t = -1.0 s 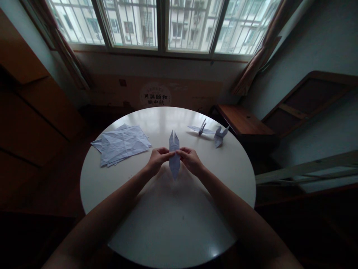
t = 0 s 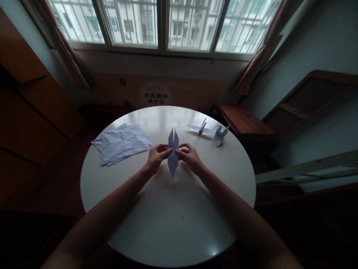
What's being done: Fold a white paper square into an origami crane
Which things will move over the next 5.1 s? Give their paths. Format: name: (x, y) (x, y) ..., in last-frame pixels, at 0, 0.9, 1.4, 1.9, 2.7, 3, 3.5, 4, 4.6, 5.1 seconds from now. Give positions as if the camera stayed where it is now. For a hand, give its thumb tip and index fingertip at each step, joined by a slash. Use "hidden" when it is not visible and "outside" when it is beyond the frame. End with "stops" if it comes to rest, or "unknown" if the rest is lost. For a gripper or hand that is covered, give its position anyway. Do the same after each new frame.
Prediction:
partly folded white paper crane: (173, 153) (173, 152) (174, 153) (173, 155) (173, 159) (173, 162) (172, 164) (174, 164) (173, 164) (173, 160)
left hand: (174, 150)/(170, 148) (175, 152)/(176, 150) (176, 153)/(176, 151) (176, 153)/(176, 152) (178, 156)/(178, 156) (179, 156)/(179, 157) (181, 160)/(180, 163) (181, 161)/(181, 164) (181, 161)/(180, 164) (180, 156)/(179, 160)
right hand: (175, 150)/(179, 148) (175, 150)/(175, 150) (174, 151)/(174, 152) (174, 150)/(177, 151) (175, 150)/(177, 153) (176, 149)/(178, 154) (180, 145)/(180, 149) (182, 143)/(182, 148) (184, 142)/(183, 146) (178, 148)/(180, 152)

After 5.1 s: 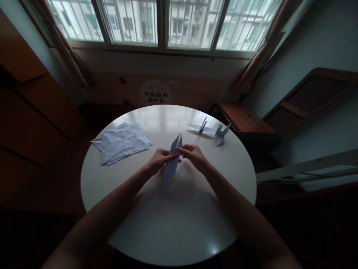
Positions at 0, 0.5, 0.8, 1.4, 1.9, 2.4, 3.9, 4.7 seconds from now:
partly folded white paper crane: (173, 159) (175, 156) (178, 157) (178, 158) (177, 157) (178, 157) (179, 153) (193, 145)
right hand: (178, 147)/(180, 151) (177, 149)/(178, 154) (176, 152)/(179, 155) (185, 143)/(186, 147) (189, 140)/(191, 142) (191, 138)/(192, 141) (184, 143)/(184, 144) (193, 136)/(194, 139)

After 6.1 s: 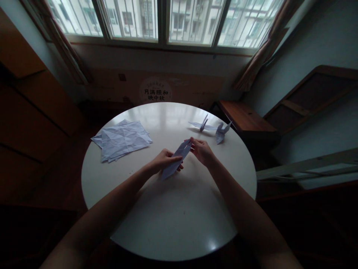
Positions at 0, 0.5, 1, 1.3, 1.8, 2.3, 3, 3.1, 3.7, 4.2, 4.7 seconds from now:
partly folded white paper crane: (177, 158) (176, 157) (175, 158) (170, 166) stops
left hand: (185, 158)/(182, 164) (183, 155)/(182, 161) (182, 155)/(182, 160) (181, 153)/(182, 158) stops
right hand: (190, 137)/(186, 142) (186, 140)/(186, 144) (184, 141)/(184, 143) (179, 146)/(179, 148) (177, 147)/(178, 151) (176, 148)/(176, 151) (178, 146)/(179, 151) stops

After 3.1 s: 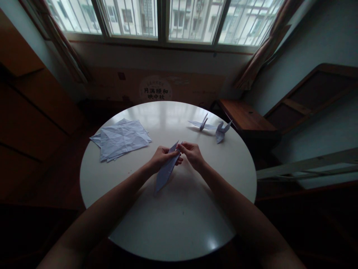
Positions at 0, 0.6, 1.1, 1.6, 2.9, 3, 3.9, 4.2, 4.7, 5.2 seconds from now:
partly folded white paper crane: (167, 167) (167, 167) (167, 168) (167, 166) (168, 166) (168, 166) (169, 164) (170, 162) (173, 158) (175, 158)

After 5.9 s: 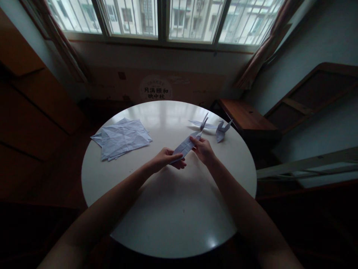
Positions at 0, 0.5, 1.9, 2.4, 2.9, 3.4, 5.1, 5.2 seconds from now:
partly folded white paper crane: (186, 146) (192, 142) (180, 159) (184, 158) (182, 158) (179, 162) (174, 156) (175, 156)
left hand: (184, 154)/(185, 161) (183, 152)/(184, 161) (181, 152)/(184, 152) (180, 153)/(183, 149) (181, 152)/(181, 151) (177, 158)/(180, 156) unknown
right hand: (190, 136)/(191, 139) (195, 133)/(198, 136) (182, 145)/(182, 148) (183, 144)/(183, 146) (182, 144)/(185, 148) (181, 150)/(183, 145) (178, 157)/(175, 154) (178, 155)/(175, 154)

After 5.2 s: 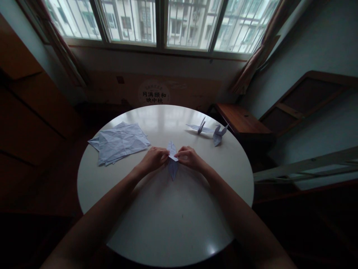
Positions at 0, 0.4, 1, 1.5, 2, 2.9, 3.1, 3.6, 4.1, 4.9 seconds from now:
partly folded white paper crane: (173, 160) (174, 157) (173, 154) (173, 155) (173, 160) (173, 168) (172, 170) (170, 174) (169, 177) (167, 179)
left hand: (168, 157)/(171, 158) (173, 155)/(174, 151) (174, 153)/(173, 149) (174, 153)/(171, 151) (173, 153)/(173, 152) (173, 150)/(172, 147) (173, 149)/(171, 148) (173, 151)/(168, 152) (173, 151)/(170, 152) (174, 153)/(171, 152)
right hand: (176, 159)/(173, 158) (176, 152)/(175, 154) (176, 152)/(174, 150) (175, 152)/(176, 153) (174, 155)/(177, 148) (175, 152)/(173, 155) (174, 153)/(173, 157) (172, 156)/(173, 161) stops

